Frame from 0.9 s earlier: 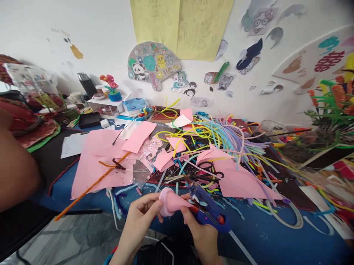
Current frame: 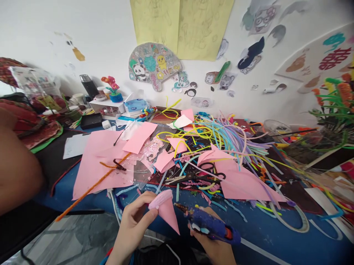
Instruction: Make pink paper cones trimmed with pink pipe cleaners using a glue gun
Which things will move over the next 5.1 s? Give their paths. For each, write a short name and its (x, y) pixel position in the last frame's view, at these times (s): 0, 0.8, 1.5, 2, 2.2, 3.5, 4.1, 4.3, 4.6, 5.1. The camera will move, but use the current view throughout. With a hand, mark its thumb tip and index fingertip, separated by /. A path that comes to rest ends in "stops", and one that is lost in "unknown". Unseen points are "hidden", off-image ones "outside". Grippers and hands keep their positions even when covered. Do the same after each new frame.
pink paper cone: (167, 211) (161, 217) (160, 220) (158, 221) (158, 222) hidden (167, 236) (178, 262) outside outside
blue glue gun: (210, 225) (195, 226) (196, 227) (199, 226) (199, 225) (135, 176) (138, 185) stops
pink pipe cleaner: (160, 199) (156, 205) (156, 206) (155, 206) (154, 208) hidden (162, 212) (175, 238) (184, 261) (183, 260)
left hand: (159, 207)/(162, 209) (154, 211)/(156, 215) (150, 212)/(154, 216) (145, 214)/(149, 217) (143, 214)/(147, 218) unknown
right hand: (190, 223)/(191, 225) (180, 222)/(186, 234) (181, 218)/(185, 233) (183, 218)/(189, 232) (184, 218)/(191, 232) (142, 177)/(151, 159) (204, 177)/(198, 178) (217, 240)/(207, 237) outside outside

